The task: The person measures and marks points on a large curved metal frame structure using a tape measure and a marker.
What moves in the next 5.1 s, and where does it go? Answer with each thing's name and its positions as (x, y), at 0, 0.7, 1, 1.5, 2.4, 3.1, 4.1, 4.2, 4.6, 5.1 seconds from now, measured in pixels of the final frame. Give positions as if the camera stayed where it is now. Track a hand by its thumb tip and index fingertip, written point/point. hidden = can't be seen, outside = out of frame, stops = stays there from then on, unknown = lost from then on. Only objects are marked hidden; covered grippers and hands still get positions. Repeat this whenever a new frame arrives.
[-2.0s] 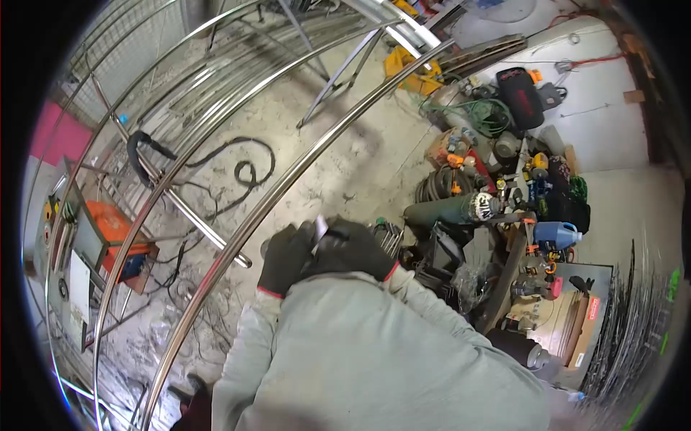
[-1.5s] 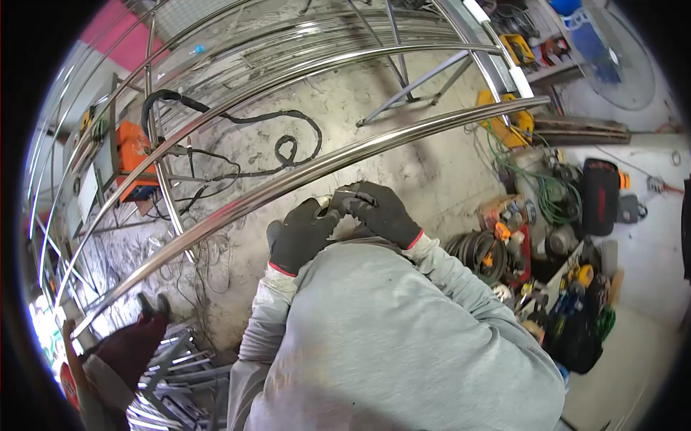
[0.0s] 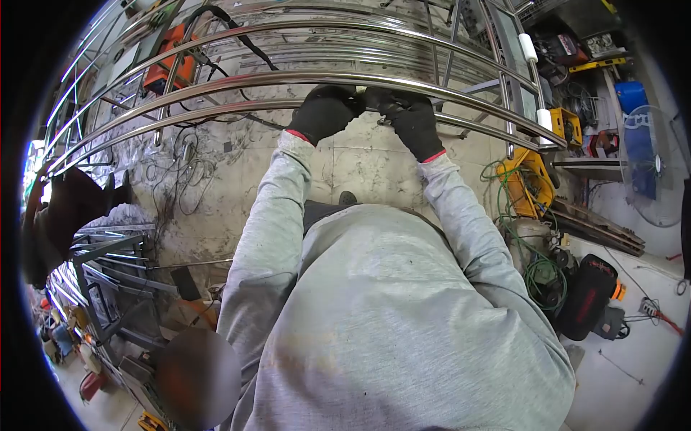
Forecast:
left hand: (364, 101)/(352, 100) (349, 103)/(344, 100) (358, 107)/(353, 104) (368, 102)/(352, 110) (371, 101)/(351, 111) (367, 102)/(349, 109) (362, 103)/(353, 100) (362, 102)/(354, 97) (359, 104)/(356, 96) (345, 101)/(344, 95)
right hand: (382, 106)/(383, 100) (379, 98)/(381, 92) (376, 98)/(379, 97) (383, 106)/(387, 93) (400, 114)/(399, 101) (391, 116)/(393, 98) (375, 106)/(382, 95) stops

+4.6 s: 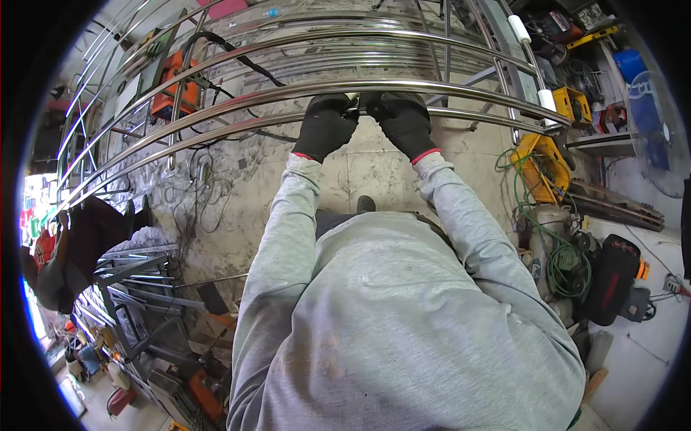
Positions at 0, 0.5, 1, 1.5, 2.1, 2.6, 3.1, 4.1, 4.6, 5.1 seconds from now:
small flat metal plate: (368, 100) (368, 101) (368, 100) (368, 100) (368, 101) (369, 100) (366, 101) (367, 104) (353, 109) (366, 124)
left hand: (357, 110)/(353, 103) (343, 109)/(342, 103) (363, 113)/(354, 105) (365, 110)/(353, 106) (354, 112)/(350, 105) (360, 114)/(353, 106) (357, 114)/(352, 109) (365, 107)/(349, 119) (367, 109)/(349, 122) (357, 108)/(356, 98)
right hand: (372, 109)/(377, 100) (370, 107)/(378, 102) (370, 107)/(378, 101) (371, 110)/(377, 100) (371, 112)/(379, 107) (372, 111)/(380, 107) (370, 112)/(375, 100) (410, 252)/(411, 250) (433, 196)/(432, 191) (472, 67)/(446, 43)

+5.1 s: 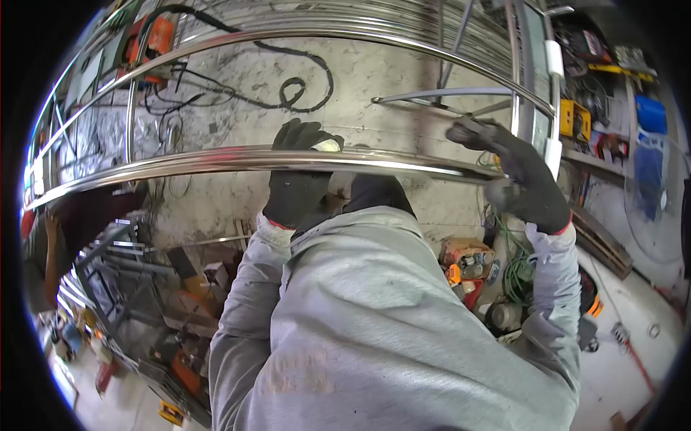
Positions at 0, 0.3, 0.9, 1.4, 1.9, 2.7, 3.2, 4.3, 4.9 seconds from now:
small flat metal plate: (339, 179) (344, 167) (342, 170) (344, 170) (339, 170) (317, 279) (322, 285) hidden hidden
left hand: (332, 156)/(332, 142) (337, 151)/(339, 138) (339, 156)/(338, 138) (336, 152)/(336, 138) (332, 153)/(334, 141) (333, 278)/(333, 278) (334, 283)/(335, 283) unknown
right hand: (484, 188)/(467, 126) (435, 198)/(386, 145) (428, 187)/(378, 141) (421, 186)/(375, 142) (424, 188)/(375, 148) (298, 191)/(274, 164) (192, 194)/(178, 170) (242, 158)/(237, 123) (233, 173)/(232, 140)

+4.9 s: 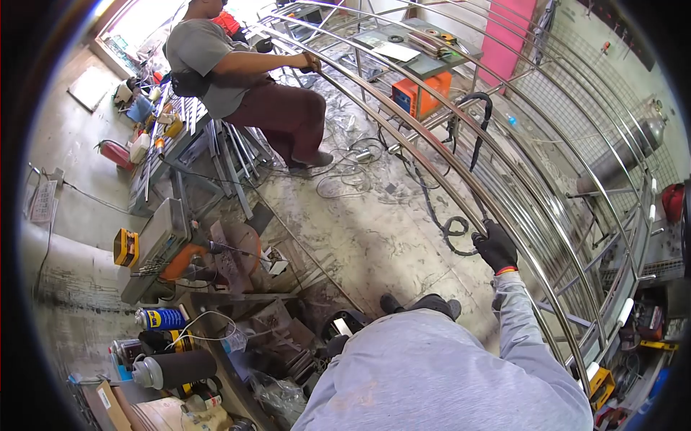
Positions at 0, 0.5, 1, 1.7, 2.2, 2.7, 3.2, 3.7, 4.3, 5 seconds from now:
small flat metal plate: hidden hidden (342, 330) (301, 190) (306, 34) (319, 53) hidden hidden hidden hidden
right hand: (474, 236)/(485, 221) (474, 235)/(485, 223) (463, 266)/(477, 234) (367, 37)/(367, 41) (315, 14)/(309, 21) (327, 55)/(322, 57) (320, 65)/(315, 65) (328, 68)/(319, 67) stops

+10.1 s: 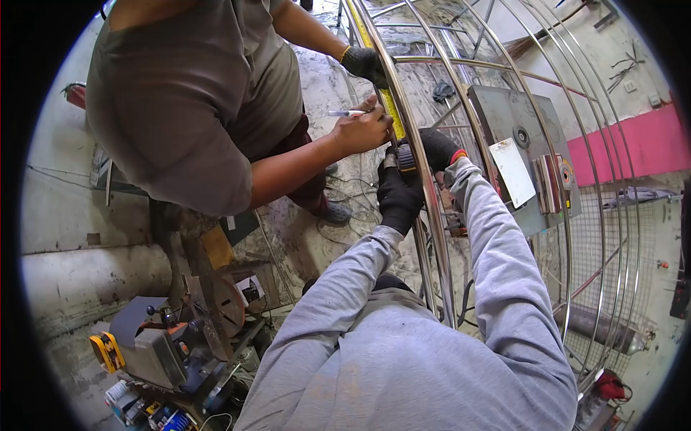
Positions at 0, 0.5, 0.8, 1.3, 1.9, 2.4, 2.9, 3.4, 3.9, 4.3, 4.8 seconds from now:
small flat metal plate: hidden hidden hidden hidden hidden hidden (502, 251) hidden hidden hidden outside
yellow and black tape measure: (406, 157) (405, 158) (404, 158) (405, 159) (405, 159) (386, 157) hidden hidden hidden hidden hidden
left hand: (417, 169)/(393, 152) (420, 170)/(392, 152) (424, 171)/(395, 151) (423, 172)/(392, 152) (422, 171)/(395, 154) (402, 164)/(397, 156) (326, 180)/(326, 171) (312, 292)/(314, 292) (320, 337)/(322, 339) (391, 367)/(391, 359) (393, 390)/(391, 393)
right hand: (411, 157)/(402, 148) (413, 154)/(406, 148) (414, 154)/(407, 147) (413, 154)/(408, 147) (412, 160)/(404, 148) (435, 162)/(429, 176) (509, 256)/(499, 260) outside/(444, 426) outside/(389, 428) outside outside

